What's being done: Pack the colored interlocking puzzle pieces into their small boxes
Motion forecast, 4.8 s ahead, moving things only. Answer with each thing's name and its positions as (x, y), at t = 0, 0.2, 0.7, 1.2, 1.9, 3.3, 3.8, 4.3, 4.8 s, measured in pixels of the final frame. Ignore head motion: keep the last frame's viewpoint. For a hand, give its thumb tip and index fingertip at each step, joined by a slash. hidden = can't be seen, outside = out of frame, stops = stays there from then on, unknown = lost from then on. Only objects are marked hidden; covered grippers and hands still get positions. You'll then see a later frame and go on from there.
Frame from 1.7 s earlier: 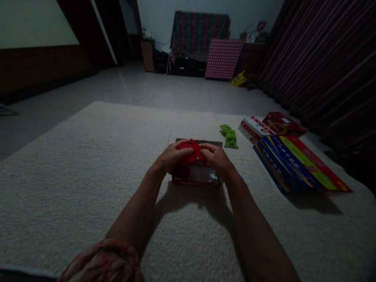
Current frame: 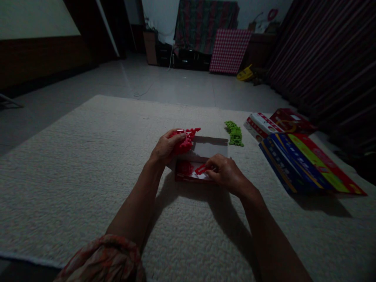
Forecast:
left hand: (187, 134)/(184, 132) (188, 135)/(185, 132) (189, 135)/(186, 132) (190, 136)/(188, 134) (195, 138)/(192, 135) (183, 130)/(186, 137) (175, 128)/(179, 135) stops
right hand: (211, 170)/(206, 170) (212, 169)/(206, 169) (213, 165)/(205, 167) (215, 169)/(210, 174) (203, 156)/(203, 148) (192, 151)/(192, 138) (189, 149)/(192, 137) (212, 172)/(206, 168) (214, 173)/(208, 171)

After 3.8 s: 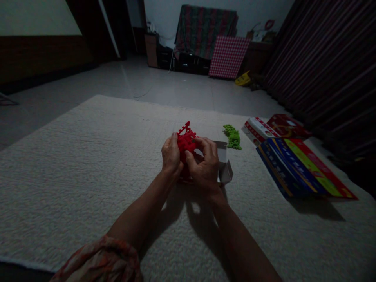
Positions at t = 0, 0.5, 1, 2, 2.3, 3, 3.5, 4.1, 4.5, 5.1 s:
red puzzle piece: hidden (201, 168) (203, 172) (203, 174) (203, 174) hidden hidden hidden hidden (204, 175)
red puzzle piece: hidden hidden hidden hidden hidden hidden hidden hidden (193, 146) (207, 147)
right hand: (189, 152)/(193, 140) (211, 174)/(206, 170) (213, 175)/(208, 174) (207, 177)/(210, 184) (208, 174)/(210, 182) (190, 153)/(191, 146) (191, 151)/(190, 151) (193, 149)/(192, 149) (196, 148)/(196, 146) (213, 148)/(214, 144)

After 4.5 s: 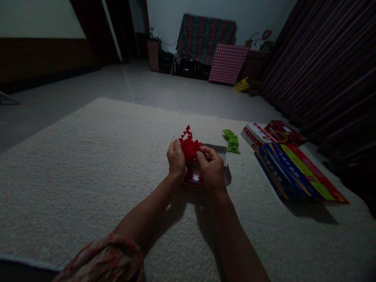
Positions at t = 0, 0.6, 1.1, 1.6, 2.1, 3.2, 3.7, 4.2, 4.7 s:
red puzzle piece: (194, 150) (208, 151) (206, 169) (205, 174) (201, 175) (201, 174) (202, 175) (204, 177) hidden
left hand: (177, 138)/(183, 142) (174, 134)/(178, 139) (176, 134)/(179, 139) (178, 133)/(180, 139) (175, 131)/(178, 138) (175, 132)/(178, 137) (174, 131)/(178, 137) (187, 137)/(188, 142) (181, 137)/(184, 141)
right hand: (197, 151)/(197, 149) (213, 152)/(214, 149) (213, 169)/(208, 160) (215, 175)/(212, 177) (207, 172)/(206, 174) (205, 170)/(207, 173) (190, 167)/(192, 168) (204, 151)/(201, 152) (193, 157)/(194, 152)

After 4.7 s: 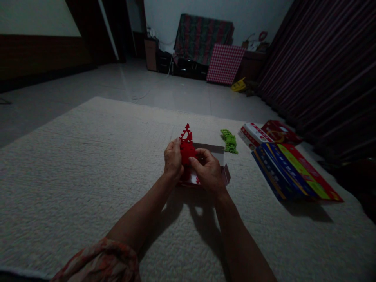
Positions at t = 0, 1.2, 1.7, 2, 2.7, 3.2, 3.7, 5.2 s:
bunch of red puzzle pieces: (186, 146) (176, 140) (177, 140) (179, 140) (187, 145) (184, 145) (186, 146) (175, 144)
red puzzle piece: (189, 156) (187, 169) (184, 172) (182, 173) hidden hidden hidden (185, 174)
red puzzle piece: hidden hidden hidden hidden hidden (189, 152) (188, 154) (205, 177)
left hand: (179, 137)/(181, 141) (169, 131)/(173, 137) (170, 129)/(174, 137) (172, 132)/(175, 138) (180, 136)/(183, 141) (178, 136)/(180, 141) (178, 138)/(183, 142) (170, 136)/(172, 140)
right hand: (190, 157)/(192, 152) (193, 172)/(189, 167) (188, 171)/(188, 169) (188, 173)/(187, 174) (186, 153)/(190, 147) (188, 153)/(193, 149) (186, 154)/(191, 152) (215, 184)/(210, 176)

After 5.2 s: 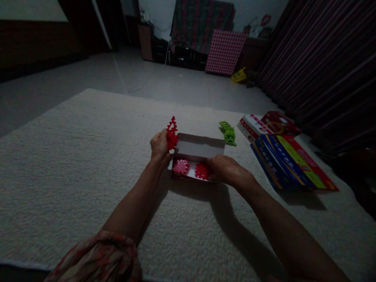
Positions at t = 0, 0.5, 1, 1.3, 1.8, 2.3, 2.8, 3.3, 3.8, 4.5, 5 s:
right hand: (213, 176)/(208, 168) (212, 178)/(210, 171) (212, 177)/(212, 171) (208, 174)/(208, 170) (208, 176)/(205, 179) (201, 173)/(200, 170) (219, 168)/(218, 173) (210, 171)/(209, 176) (213, 170)/(208, 171) (212, 177)/(209, 171) (217, 171)/(216, 173)

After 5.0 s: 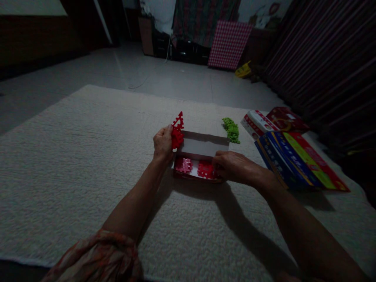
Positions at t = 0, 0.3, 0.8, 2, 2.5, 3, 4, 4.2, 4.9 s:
red puzzle piece: hidden hidden hidden hidden hidden (186, 142) (207, 164) stops
left hand: (170, 125)/(174, 130) (170, 125)/(175, 130) (170, 125)/(175, 130) (180, 124)/(180, 129) (177, 123)/(179, 129) (174, 125)/(176, 129) (171, 122)/(173, 127) stops
right hand: (220, 169)/(218, 172) (220, 165)/(216, 168) (208, 166)/(203, 167) (203, 139)/(199, 137) (181, 143)/(186, 138) (190, 143)/(192, 139) (213, 164)/(213, 161) (215, 164)/(214, 163) (218, 160)/(217, 159)

